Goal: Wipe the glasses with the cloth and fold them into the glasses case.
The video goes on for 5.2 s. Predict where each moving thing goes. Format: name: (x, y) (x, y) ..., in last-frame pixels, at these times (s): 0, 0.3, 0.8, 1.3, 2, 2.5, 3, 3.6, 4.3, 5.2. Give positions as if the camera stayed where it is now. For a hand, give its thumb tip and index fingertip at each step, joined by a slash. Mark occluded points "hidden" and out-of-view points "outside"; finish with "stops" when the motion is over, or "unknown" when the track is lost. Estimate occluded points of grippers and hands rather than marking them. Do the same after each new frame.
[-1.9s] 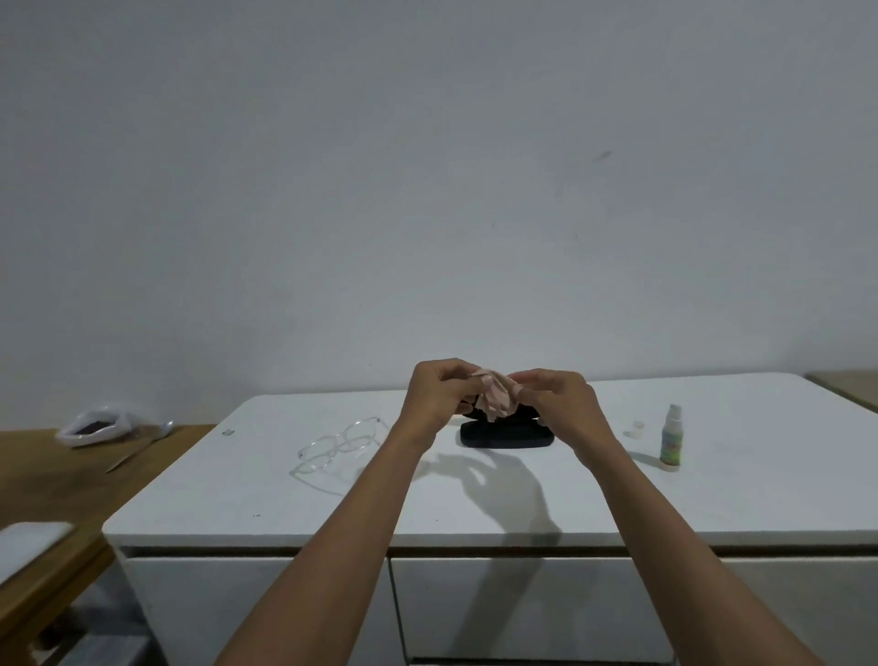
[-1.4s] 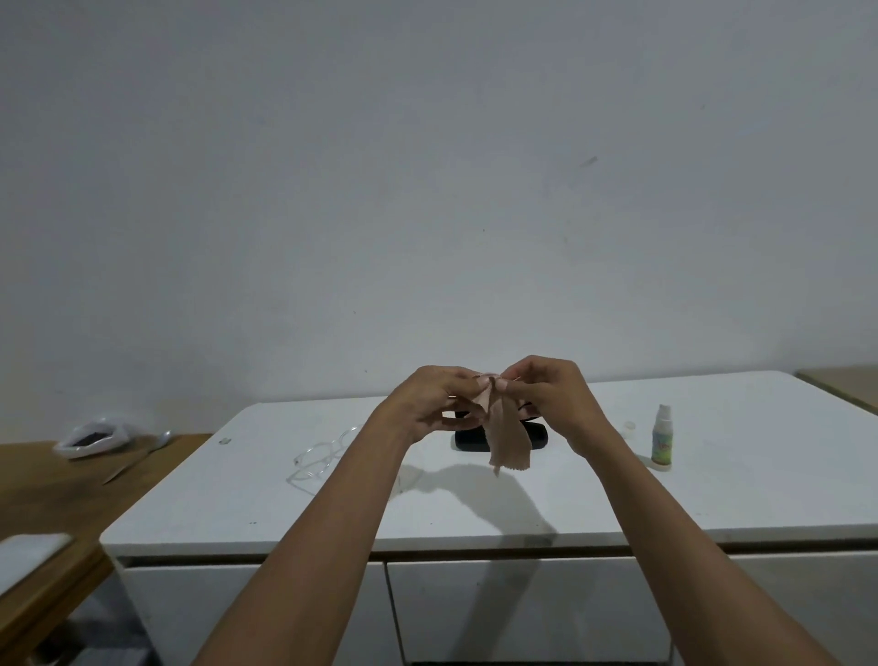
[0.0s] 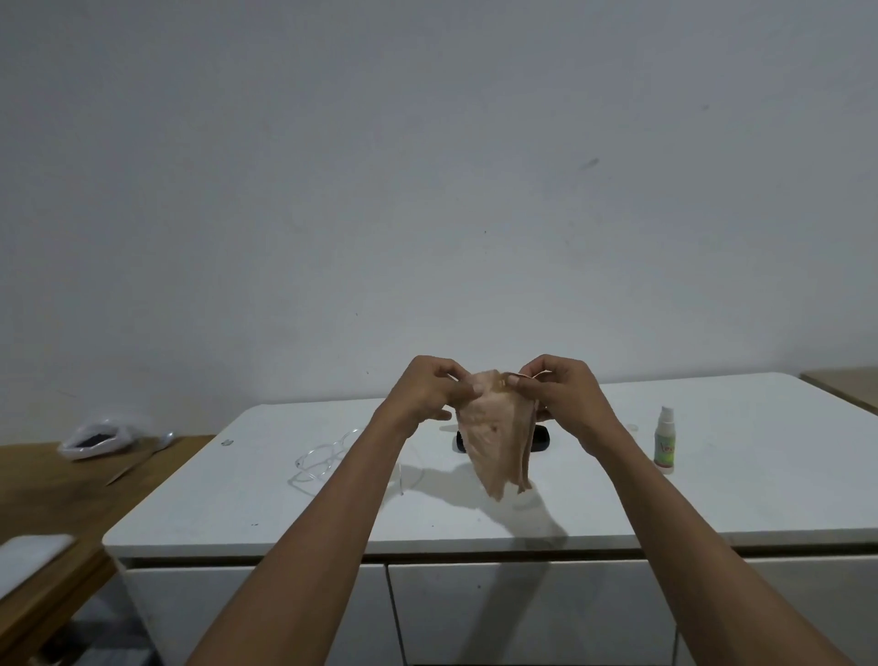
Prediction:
beige cleaning cloth: (497, 430) (495, 419) (518, 446) (510, 495) stops
clear-framed glasses: (328, 456) (328, 456) (328, 456) (328, 456) (328, 456) (328, 456) (328, 456) (328, 456) (379, 447) (507, 481)
left hand: (481, 392)/(471, 393) (459, 405)/(457, 389) (471, 406)/(470, 400) (466, 457)/(467, 455) (462, 457)/(455, 443) (503, 489)/(485, 470) (486, 487)/(475, 457) (294, 497)/(322, 477) (346, 429)/(348, 422) (463, 454)/(464, 447)
right hand: (507, 378)/(520, 389) (528, 374)/(529, 380) (553, 388)/(551, 390) (542, 449)/(539, 449) (543, 447)/(546, 449) (530, 483)/(516, 470) (532, 482)/(513, 461) (420, 463)/(393, 452) (427, 410)/(425, 410) (552, 433)/(551, 436)

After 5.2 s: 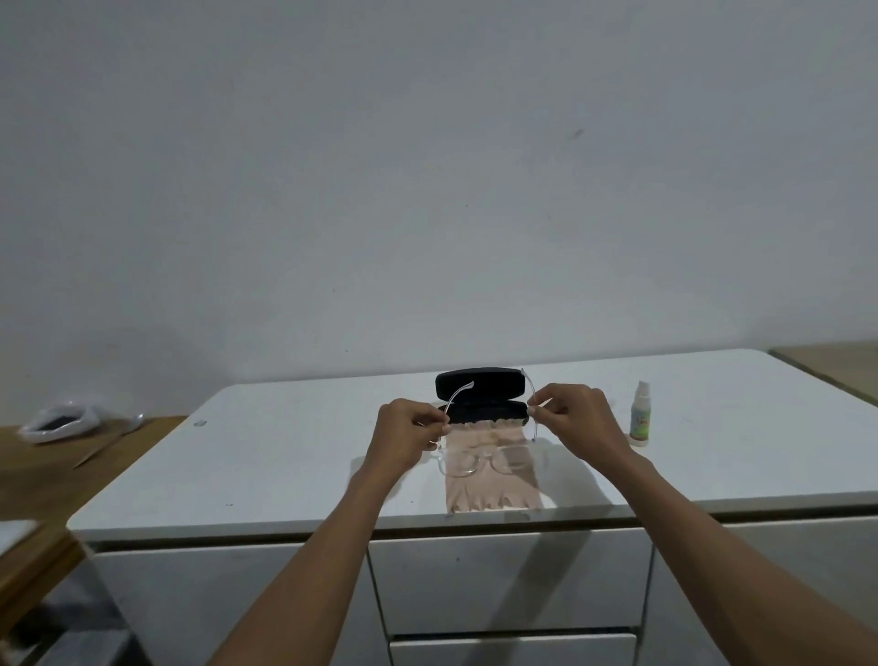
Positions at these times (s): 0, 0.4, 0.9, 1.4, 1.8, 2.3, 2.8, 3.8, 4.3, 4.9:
left hand: (444, 430)/(444, 423) (442, 450)/(442, 425) (442, 427)/(448, 422) (451, 426)/(454, 426) (446, 423)/(451, 426) (443, 428)/(434, 438) (428, 434)/(445, 438) (450, 429)/(449, 424) (437, 431)/(446, 433) (432, 438)/(440, 436)
right hand: (532, 409)/(531, 412) (549, 439)/(527, 421) (524, 423)/(520, 418) (525, 415)/(524, 423) (518, 415)/(520, 420) (519, 417)/(520, 423) (516, 421)/(518, 425) (514, 427)/(513, 427) (514, 425)/(512, 426) (528, 419)/(528, 423)

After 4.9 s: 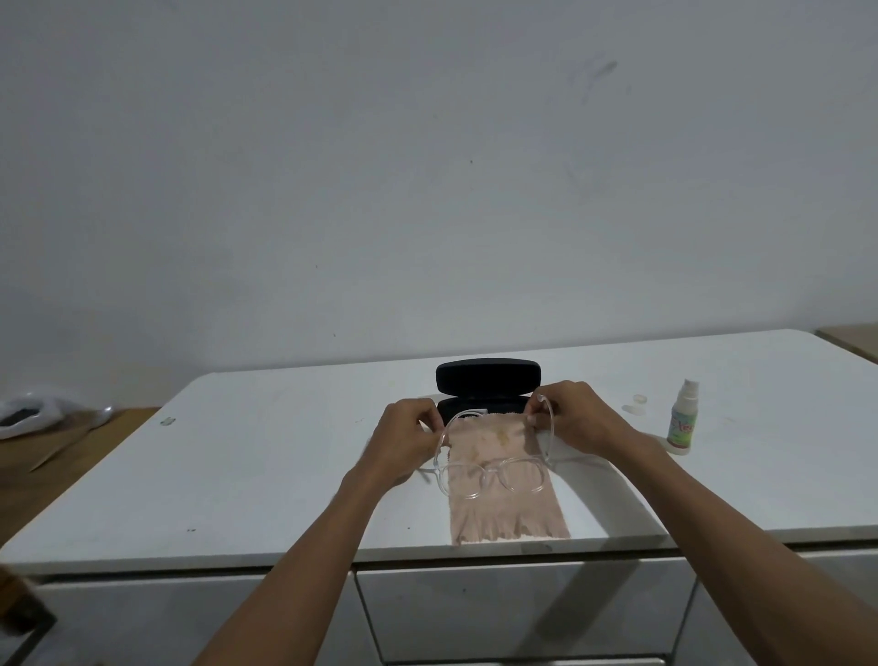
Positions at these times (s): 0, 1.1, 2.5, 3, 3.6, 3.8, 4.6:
beige cleaning cloth: (503, 478) (503, 492) (499, 502) (494, 478) stops
left hand: (432, 443)/(441, 441) (432, 446)/(455, 446) (461, 535)/(459, 530) (445, 465)/(439, 477) (445, 455)/(428, 471) (450, 459)/(437, 449) (444, 461)/(456, 448)
right hand: (544, 419)/(544, 424) (551, 425)/(541, 442) (554, 525)/(552, 520) (539, 451)/(552, 460) (534, 447)/(557, 459) (538, 449)/(550, 434) (529, 437)/(515, 426)

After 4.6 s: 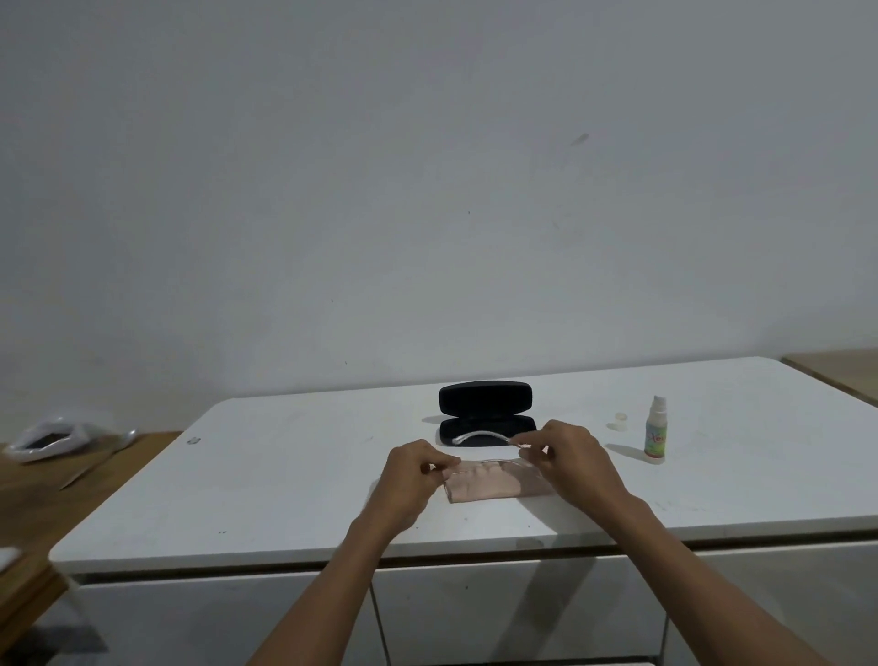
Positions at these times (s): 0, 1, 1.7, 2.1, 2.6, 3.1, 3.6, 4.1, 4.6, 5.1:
beige cleaning cloth: (491, 481) (489, 482) (486, 479) (481, 448) (473, 421) (476, 425) (476, 424) (484, 424) stops
clear-framed glasses: (490, 466) (492, 471) (488, 468) (481, 437) (475, 410) (478, 415) stops
left hand: (447, 471)/(457, 459) (476, 500)/(472, 464) (471, 494)/(469, 459) (465, 462)/(465, 430) (463, 436)/(460, 408) (463, 433)/(461, 407) (459, 431)/(462, 408) (465, 427)/(468, 425) (461, 431)/(458, 433) (461, 432)/(466, 432)
right hand: (521, 448)/(509, 438) (510, 485)/(510, 459) (509, 487)/(507, 459) (513, 462)/(507, 436) (507, 431)/(496, 410) (510, 428)/(497, 409) (510, 420)/(496, 412) (514, 423)/(513, 428) (511, 426)/(521, 434) (519, 425)/(513, 429)

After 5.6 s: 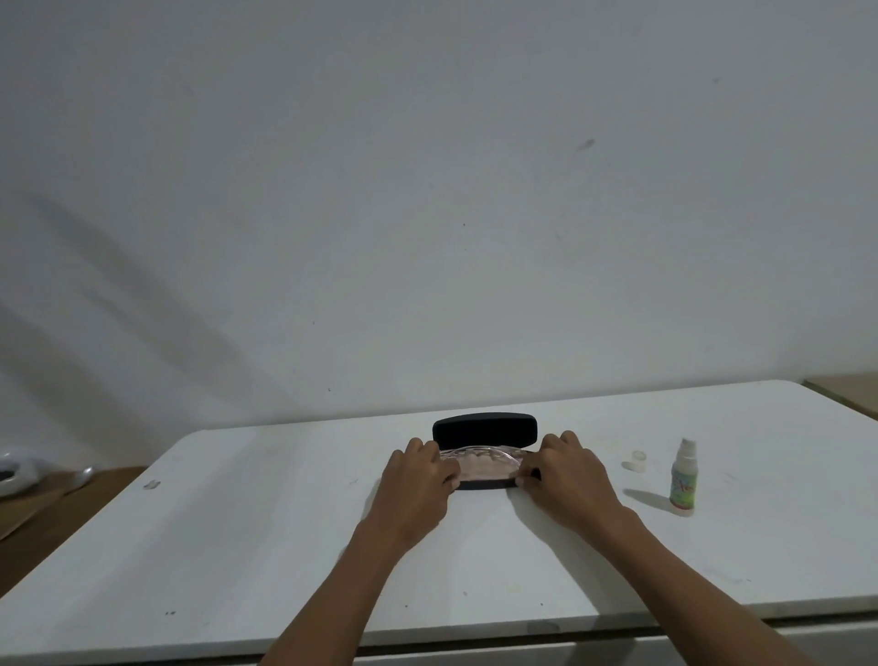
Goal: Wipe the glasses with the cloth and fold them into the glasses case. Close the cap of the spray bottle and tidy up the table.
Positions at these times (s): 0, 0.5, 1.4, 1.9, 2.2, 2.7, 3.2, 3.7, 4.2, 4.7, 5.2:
black glasses case: (486, 446) (486, 446) (486, 446) (486, 446) (485, 448) (487, 465) (487, 465) (481, 456) (472, 410) stops
left hand: (450, 479)/(451, 484) (452, 478)/(454, 468) (454, 475)/(453, 459) (441, 434)/(428, 431) (443, 413)/(448, 418) (445, 474)/(447, 451) (447, 491)/(447, 464) (455, 478)/(446, 465) (447, 428)/(439, 418) (451, 431)/(447, 412) (532, 449)/(519, 430)
right hand: (524, 465)/(522, 467) (521, 470)/(519, 473) (518, 472)/(518, 467) (534, 418)/(540, 405) (520, 415)/(517, 414) (530, 467)/(528, 454) (525, 485)/(518, 458) (515, 473)/(519, 455) (498, 419)/(500, 403) (513, 419)/(498, 394) (601, 378)/(594, 360)

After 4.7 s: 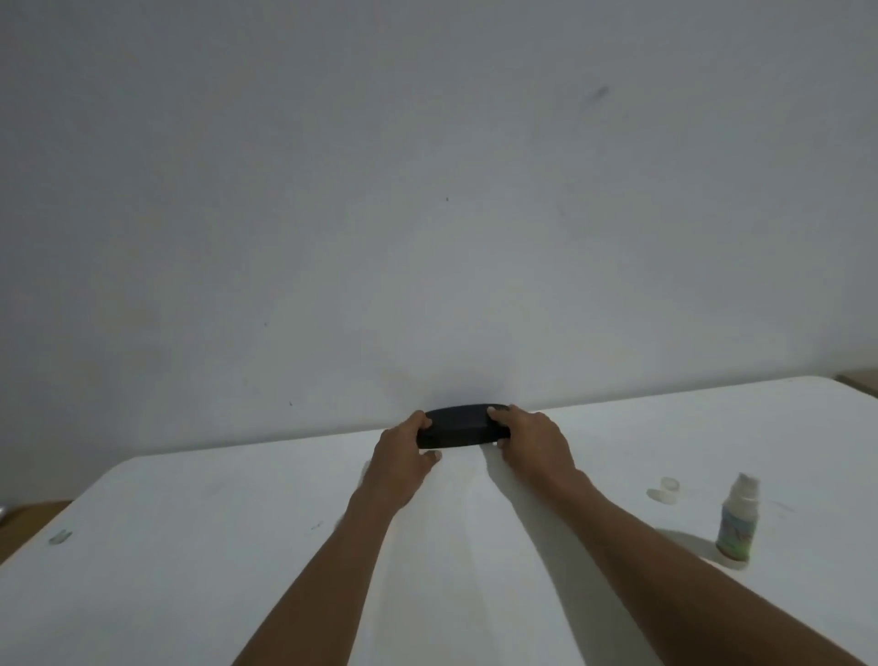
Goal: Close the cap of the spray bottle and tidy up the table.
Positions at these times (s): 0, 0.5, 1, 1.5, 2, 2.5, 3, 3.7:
small spray bottle with green label: (738, 522) (738, 522) (738, 522) (739, 507) (732, 501) (735, 499) (704, 486) (544, 405)
small clear bottle cap: (669, 489) (669, 489) (669, 489) (678, 491) (734, 450) (734, 457) (703, 444) (544, 377)
left hand: (438, 452)/(433, 428) (541, 484)/(523, 457) (670, 521)/(665, 487) (676, 507)/(703, 501) (749, 463)/(737, 441) (747, 479)/(740, 453) (607, 514)/(582, 473) (527, 494)/(462, 454)
right hand: (512, 435)/(493, 405) (633, 397)/(621, 370) (736, 527)/(759, 480) (729, 505)/(731, 491) (726, 508)/(725, 493) (727, 509)/(725, 496) (696, 500)/(702, 494) (535, 409)/(544, 402)

